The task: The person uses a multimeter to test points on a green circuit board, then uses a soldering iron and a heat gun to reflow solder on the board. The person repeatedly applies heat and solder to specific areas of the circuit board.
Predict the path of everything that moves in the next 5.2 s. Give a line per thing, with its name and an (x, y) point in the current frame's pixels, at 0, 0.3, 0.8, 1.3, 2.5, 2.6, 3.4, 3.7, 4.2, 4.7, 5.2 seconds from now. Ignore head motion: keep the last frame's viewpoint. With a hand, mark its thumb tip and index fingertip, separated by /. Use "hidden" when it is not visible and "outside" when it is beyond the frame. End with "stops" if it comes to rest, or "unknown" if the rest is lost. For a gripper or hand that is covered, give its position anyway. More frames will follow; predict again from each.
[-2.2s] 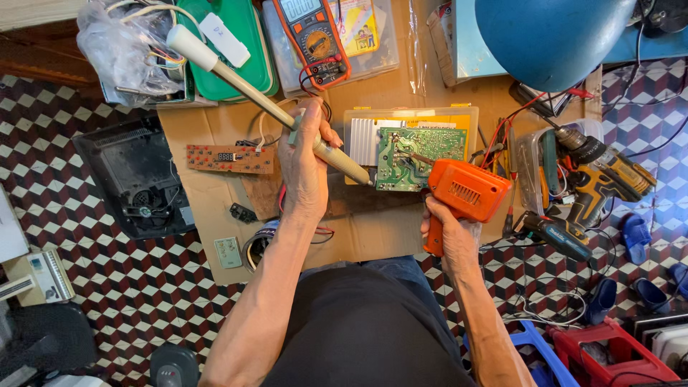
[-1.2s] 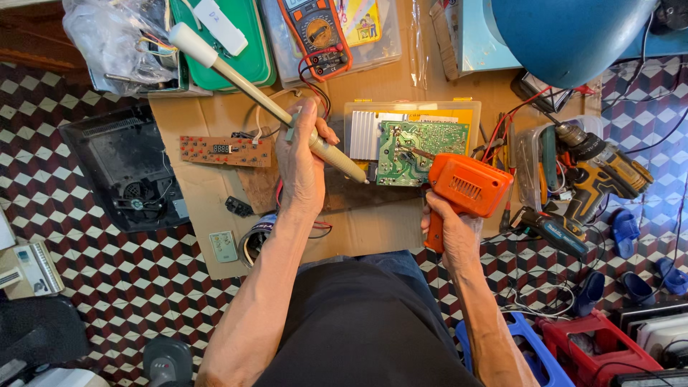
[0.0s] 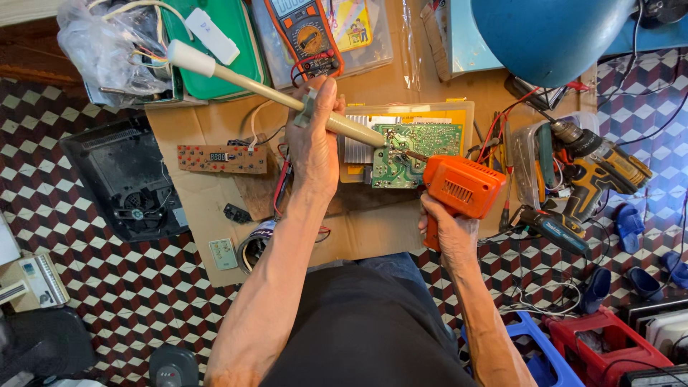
left hand: (327, 89)/(323, 82) (336, 93)/(327, 92) (335, 95)/(324, 96) (333, 97)/(321, 96) (329, 96)/(319, 99) (330, 97)/(320, 97) (329, 93)/(320, 98) (327, 95)/(318, 98) stops

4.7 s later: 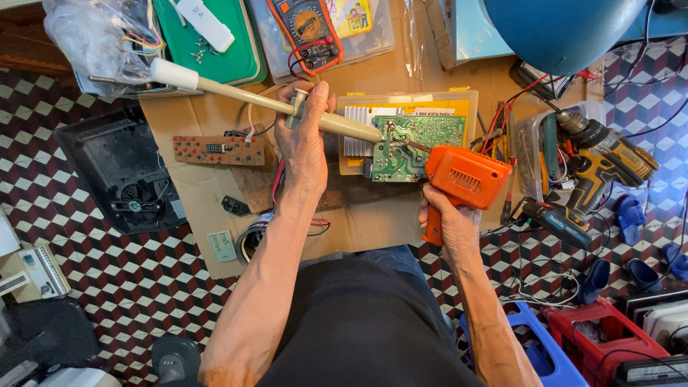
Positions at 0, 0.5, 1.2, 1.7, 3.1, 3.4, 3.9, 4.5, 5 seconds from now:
beige desoldering pump with white cap: (274, 104) (276, 104) (286, 93) (279, 98) (278, 99) (278, 99) (278, 99) (281, 99) (290, 113)
left hand: (321, 90)/(311, 91) (320, 87)/(311, 91) (334, 80)/(327, 80) (322, 83)/(315, 82) (321, 84)/(312, 84) (318, 84)/(311, 85) (320, 82)/(313, 82) (323, 83)/(316, 83) (346, 96)/(333, 96)

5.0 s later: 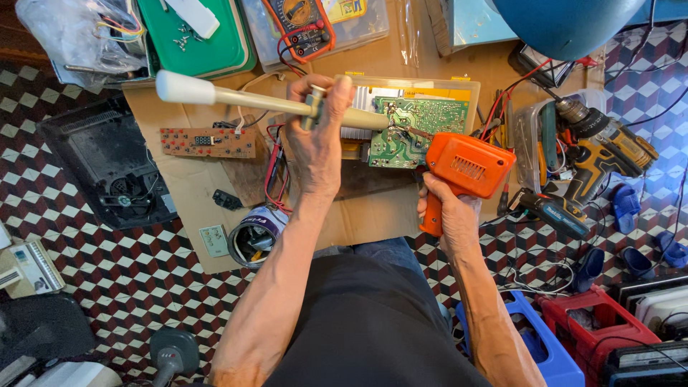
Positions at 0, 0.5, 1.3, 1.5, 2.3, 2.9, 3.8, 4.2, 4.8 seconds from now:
beige desoldering pump with white cap: (285, 105) (297, 127) (378, 266) (369, 274) (369, 264) (398, 262) (422, 237) (413, 241) (412, 238)
orange soldering gun: (468, 168) (465, 169) (547, 221) (525, 229) (477, 253) (509, 250) (513, 246) (504, 246) (496, 239)
left hand: (343, 87)/(330, 87) (369, 105)/(343, 107) (374, 282)/(399, 251) (383, 291)/(395, 259) (395, 277)/(396, 268) (428, 278)/(436, 265) (438, 253)/(444, 250) (430, 255)/(440, 252) (420, 252)/(430, 249)
right hand: (428, 178)/(430, 172) (426, 179)/(428, 173) (491, 228)/(499, 206) (474, 239)/(475, 213) (434, 266)/(427, 251) (460, 254)/(471, 235) (473, 246)/(472, 236) (462, 246)/(464, 235) (452, 244)/(457, 230)

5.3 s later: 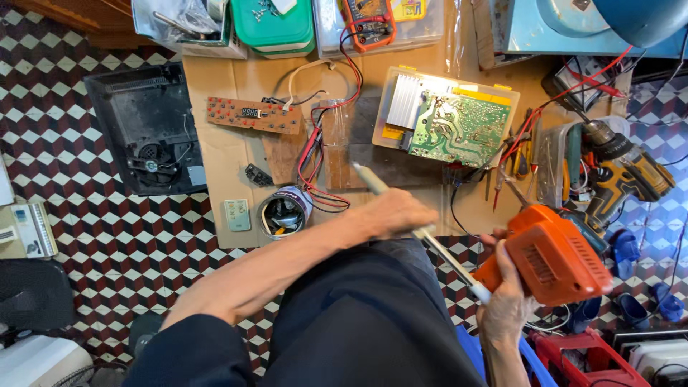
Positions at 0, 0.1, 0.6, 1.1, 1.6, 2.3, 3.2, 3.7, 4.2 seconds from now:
beige desoldering pump with white cap: (417, 228) (394, 220) (307, 67) (308, 64) (316, 64) (318, 65) stops
orange soldering gun: (552, 259) (578, 265) (498, 205) (488, 189) (479, 180) stops
left hand: (419, 232)/(427, 225) (392, 219)/(400, 211) (361, 76)/(353, 62) (346, 43)/(343, 53) (364, 50)/(352, 55) (362, 50)/(353, 56) (371, 55)/(356, 55) stops
right hand: (502, 247)/(518, 230) (526, 250)/(541, 235) (462, 208)/(465, 200) (453, 192)/(454, 188) (446, 184)/(446, 181) stops

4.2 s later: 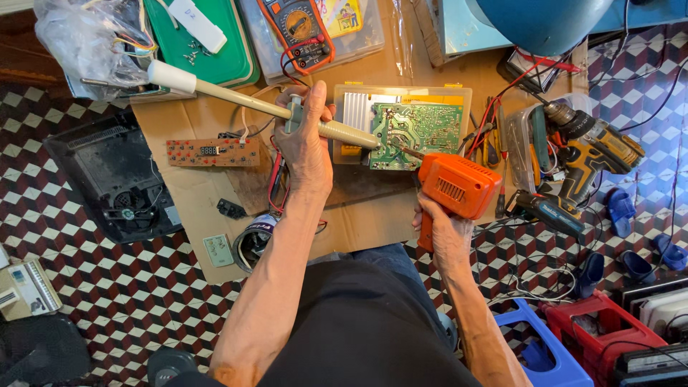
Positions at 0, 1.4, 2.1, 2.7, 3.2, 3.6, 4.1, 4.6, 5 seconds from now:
beige desoldering pump with white cap: (273, 110) (274, 109) (274, 109) (273, 110) (274, 111) (273, 111) (276, 111) (292, 126) (294, 127)
left hand: (319, 91)/(307, 92) (318, 90)/(306, 92) (320, 90)/(308, 93) (316, 91)/(306, 93) (318, 92)/(308, 94) (317, 90)/(309, 94) (319, 92)/(311, 95) (353, 108)/(337, 109) (356, 108)/(338, 116)

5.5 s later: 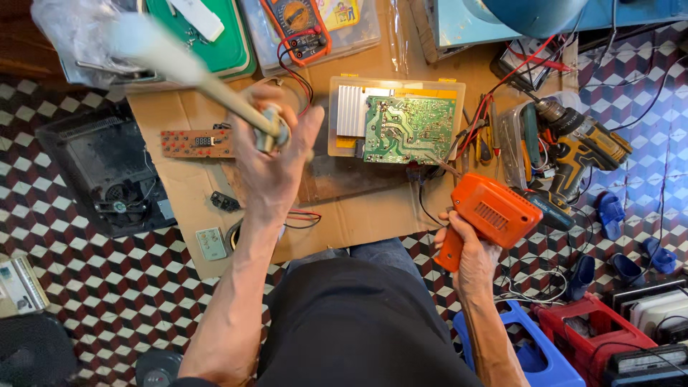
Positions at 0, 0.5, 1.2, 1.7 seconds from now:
beige desoldering pump with white cap: (242, 108) (350, 182) (423, 197) (417, 217)
orange soldering gun: (492, 212) (565, 230) (674, 132) (679, 186)
left hand: (315, 120)/(277, 101) (343, 195)/(342, 165) (422, 213)/(417, 186) (421, 226)/(429, 207)
right hand: (455, 215)/(454, 208) (555, 245)/(606, 238) (667, 161)/outside (616, 197)/(606, 188)

